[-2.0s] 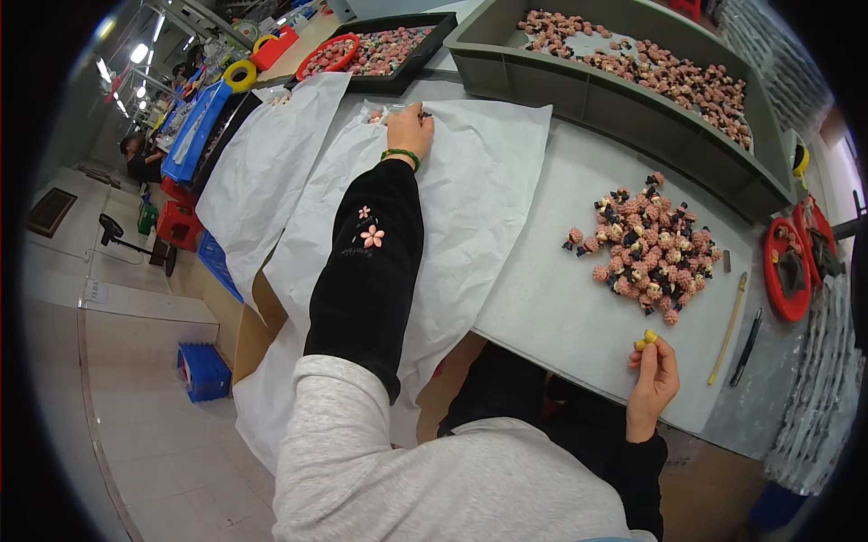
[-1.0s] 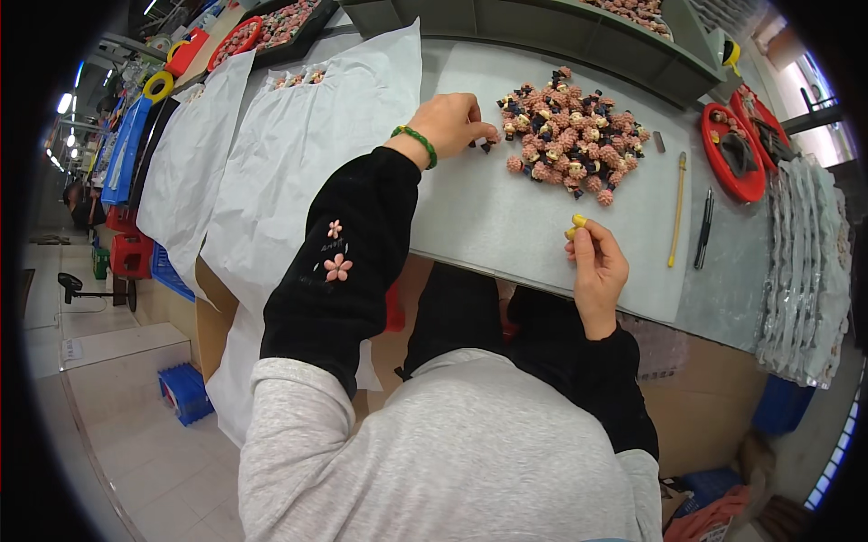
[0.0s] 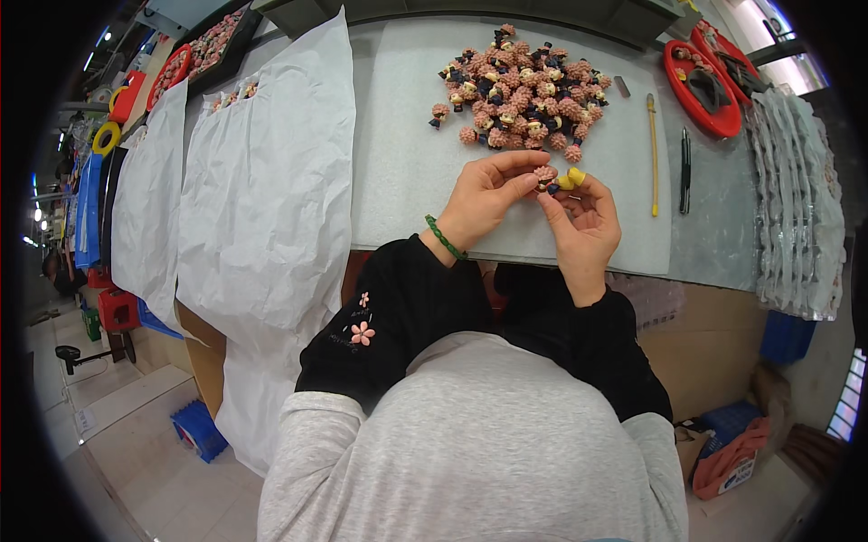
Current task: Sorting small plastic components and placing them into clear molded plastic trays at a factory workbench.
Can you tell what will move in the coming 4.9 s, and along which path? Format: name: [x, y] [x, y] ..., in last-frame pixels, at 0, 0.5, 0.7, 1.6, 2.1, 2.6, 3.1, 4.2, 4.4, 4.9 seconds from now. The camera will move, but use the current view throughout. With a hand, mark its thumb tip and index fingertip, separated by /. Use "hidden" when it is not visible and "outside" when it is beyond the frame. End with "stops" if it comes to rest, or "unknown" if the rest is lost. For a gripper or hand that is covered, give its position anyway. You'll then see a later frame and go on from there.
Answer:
small pink-haired figurine: [545, 178] [522, 182] [508, 189] [512, 181] [529, 177] [516, 198] hidden [274, 89] stops
small pink-haired figurine: [574, 153] [569, 151] [576, 156] [541, 188] [548, 208] [540, 201] hidden [272, 94] stops
small pink-haired figurine: [439, 114] [439, 114] [439, 114] [439, 114] [439, 114] [439, 114] [439, 114] [441, 126] [461, 101] [537, 178]
left hand: [536, 177]/[546, 158] [513, 161]/[535, 151] [514, 160]/[535, 154] [533, 196]/[544, 172] [530, 191]/[538, 162] [527, 218]/[533, 183] [243, 58]/[237, 53] [429, 104]/[413, 88] [456, 123]/[440, 108] [533, 177]/[540, 158]
right hand: [545, 199]/[571, 171] [578, 153]/[603, 134] [562, 166]/[584, 141] [552, 199]/[571, 172] [557, 200]/[561, 189] [564, 199]/[552, 193] [561, 208]/[542, 202] [570, 200]/[552, 192] [559, 201]/[554, 190] [550, 196]/[563, 173]

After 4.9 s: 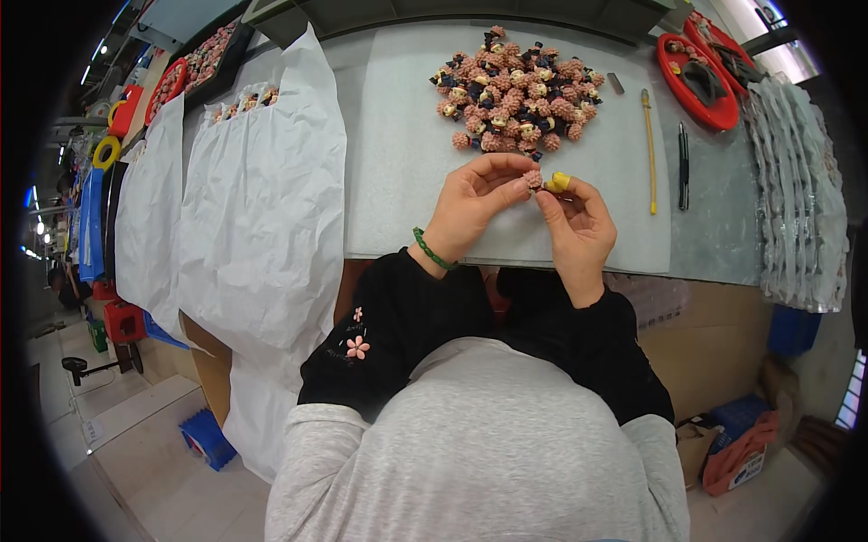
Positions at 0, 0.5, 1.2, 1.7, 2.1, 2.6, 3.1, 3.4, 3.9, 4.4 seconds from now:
white tissue paper sheet: [263, 210] [263, 210] [263, 210] [263, 210] [263, 210] [263, 210] [263, 210] [263, 210] [263, 210] [231, 222]
small pink-haired figurine: [533, 180] [515, 173] [498, 204] [494, 192] [495, 189] [513, 183] [502, 213] [257, 44] [263, 98] hidden
small pink-haired figurine: [551, 141] [544, 144] [531, 152] [521, 198] [520, 196] [523, 210] [509, 219] [223, 77] [253, 107] hidden
left hand: [524, 181]/[531, 161] [496, 167]/[515, 154] [494, 177]/[513, 174] [512, 194]/[523, 177] [514, 204]/[520, 169] [513, 194]/[523, 169] [508, 237]/[511, 191] [299, 44]/[268, 7] [280, 93]/[272, 87] [315, 96]/[274, 84]
right hand: [542, 199]/[555, 175] [553, 154]/[564, 134] [542, 162]/[551, 146] [530, 211]/[546, 181] [533, 210]/[555, 175] [537, 207]/[543, 188] [549, 214]/[533, 205] [550, 220]/[530, 214] [546, 209]/[528, 203] [550, 196]/[533, 193]

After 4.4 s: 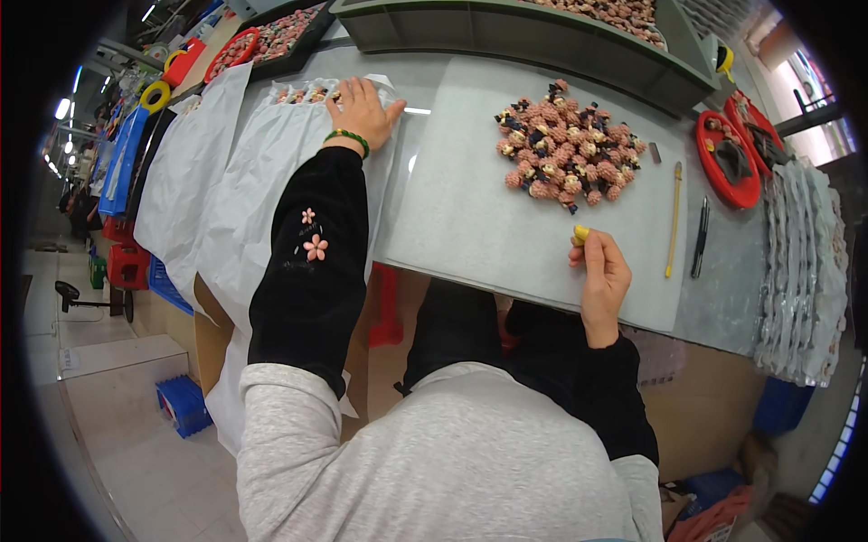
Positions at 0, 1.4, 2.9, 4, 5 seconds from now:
white tissue paper sheet: [278, 196] [325, 197] stops
small pink-haired figurine: hidden [576, 233] [549, 226] [553, 232] hidden
left hand: [399, 102]/[363, 78] [567, 224]/[580, 213] [573, 230]/[579, 221] [575, 240]/[585, 211] [247, 107]/[236, 96]
right hand: [594, 238]/[579, 233] [576, 246]/[598, 225] [586, 244]/[598, 226] [588, 244]/[594, 232] [584, 256]/[562, 243]

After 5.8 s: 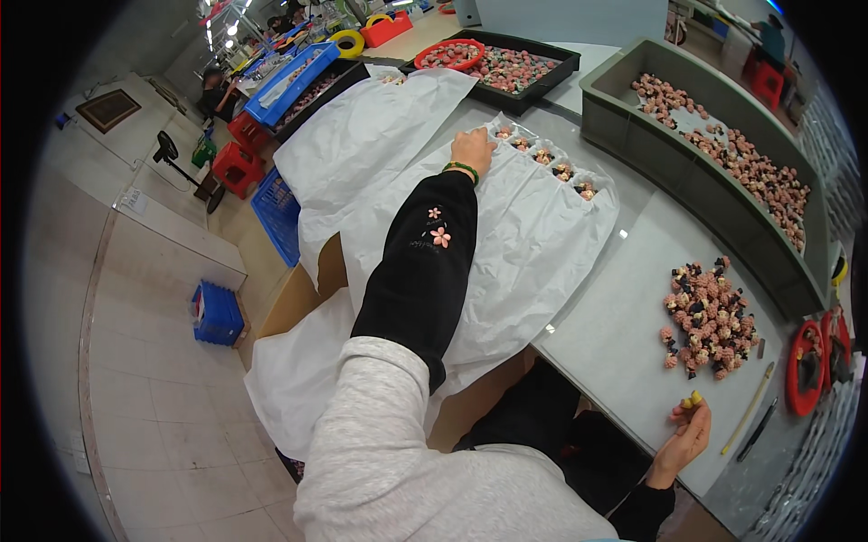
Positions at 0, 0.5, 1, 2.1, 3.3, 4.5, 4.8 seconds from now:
white tissue paper sheet: [486, 257] [493, 254] [480, 227] stops
small pink-haired figurine: hidden hidden hidden [683, 337] [710, 388] [696, 387] [699, 389]
left hand: [494, 148]/[485, 140] [510, 151]/[478, 132] [690, 313]/[693, 264] [687, 327]/[692, 318] [707, 383]/[719, 378] [703, 374]/[696, 378] [706, 378]/[701, 381]
right hand: [705, 411]/[694, 395] [708, 414]/[697, 398] [706, 425]/[694, 411] [686, 397]/[697, 386] [707, 400]/[725, 390] [698, 398]/[711, 389] [701, 399]/[714, 392]

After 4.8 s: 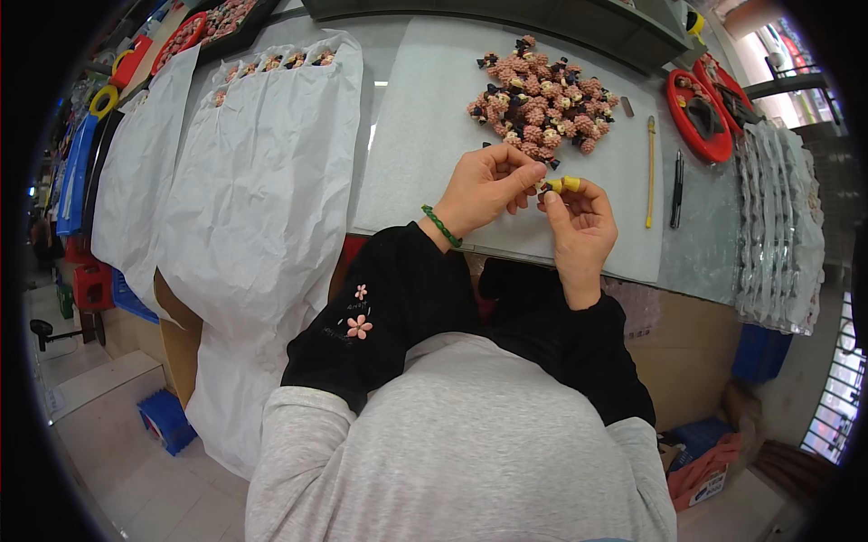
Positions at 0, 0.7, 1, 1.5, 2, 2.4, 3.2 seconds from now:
yellow-handled brush: [651, 171] [661, 176] [650, 181] [640, 188] [637, 215] [635, 196] [644, 191]
small pink-haired figurine: [540, 186] [540, 176] [528, 183] [526, 188] [531, 181] [515, 173] [500, 175]
left hand: [537, 168]/[536, 175] [531, 164]/[549, 161] [525, 171]/[543, 168] [527, 177]/[542, 168] [528, 174]/[545, 158] [512, 158]/[537, 169] [532, 177]/[539, 168]
right hand: [551, 196]/[565, 179] [661, 158]/[666, 141] [670, 159]/[679, 135] [591, 176]/[584, 172] [624, 171]/[625, 163] [639, 166]/[638, 147] [550, 190]/[560, 164]

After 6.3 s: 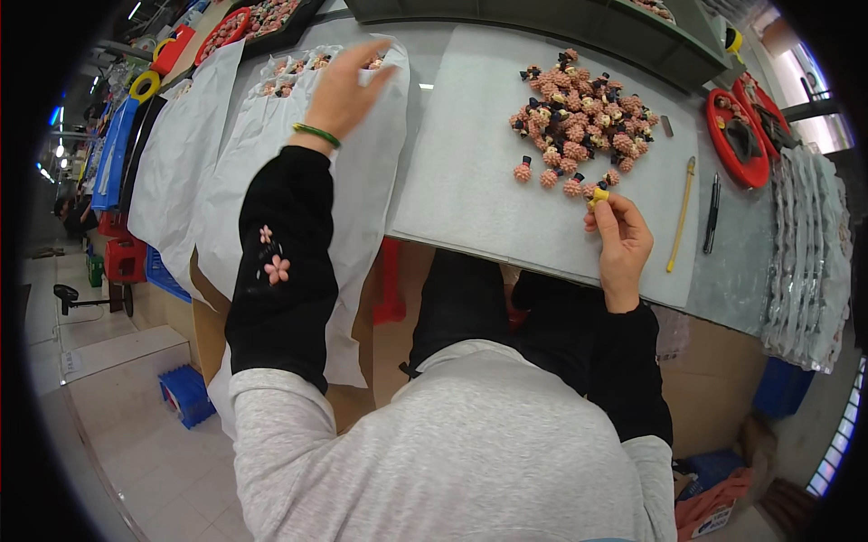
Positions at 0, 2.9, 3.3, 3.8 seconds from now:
left hand: [380, 80]/[370, 54] [529, 251]/[547, 243] [520, 243]/[537, 235] [526, 237]/[544, 227]

